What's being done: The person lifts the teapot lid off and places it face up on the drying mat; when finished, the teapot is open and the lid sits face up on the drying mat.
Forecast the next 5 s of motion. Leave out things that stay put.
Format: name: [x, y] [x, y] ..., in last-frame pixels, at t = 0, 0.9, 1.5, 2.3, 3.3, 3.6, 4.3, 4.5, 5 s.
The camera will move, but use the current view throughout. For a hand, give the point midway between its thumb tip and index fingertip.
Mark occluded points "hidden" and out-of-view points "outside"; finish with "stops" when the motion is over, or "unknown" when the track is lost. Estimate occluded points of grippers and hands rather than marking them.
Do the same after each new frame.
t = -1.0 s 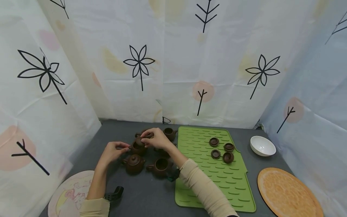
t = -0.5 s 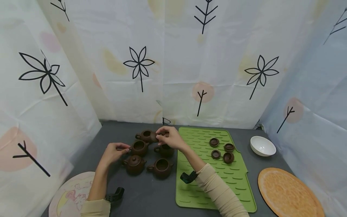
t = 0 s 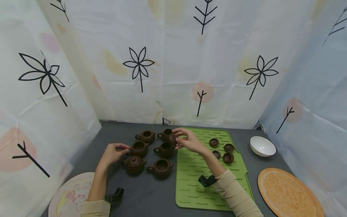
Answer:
brown clay teapot lid: [173, 139] [200, 145] [203, 151] stops
left hand: [128, 150] [128, 151] [128, 150] [127, 152] [124, 162] stops
right hand: [174, 136] [198, 146] [203, 150] [204, 152] [192, 144] [176, 143] [138, 156] [133, 158] [131, 161]

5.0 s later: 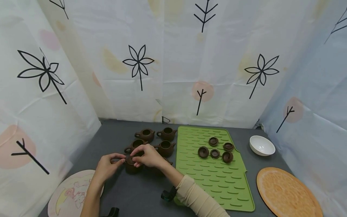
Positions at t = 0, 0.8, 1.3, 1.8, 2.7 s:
brown clay teapot lid: [131, 160] [145, 150] [172, 139] [194, 135] [200, 139]
right hand: [130, 159] [146, 150] [172, 138] [192, 133] [200, 138]

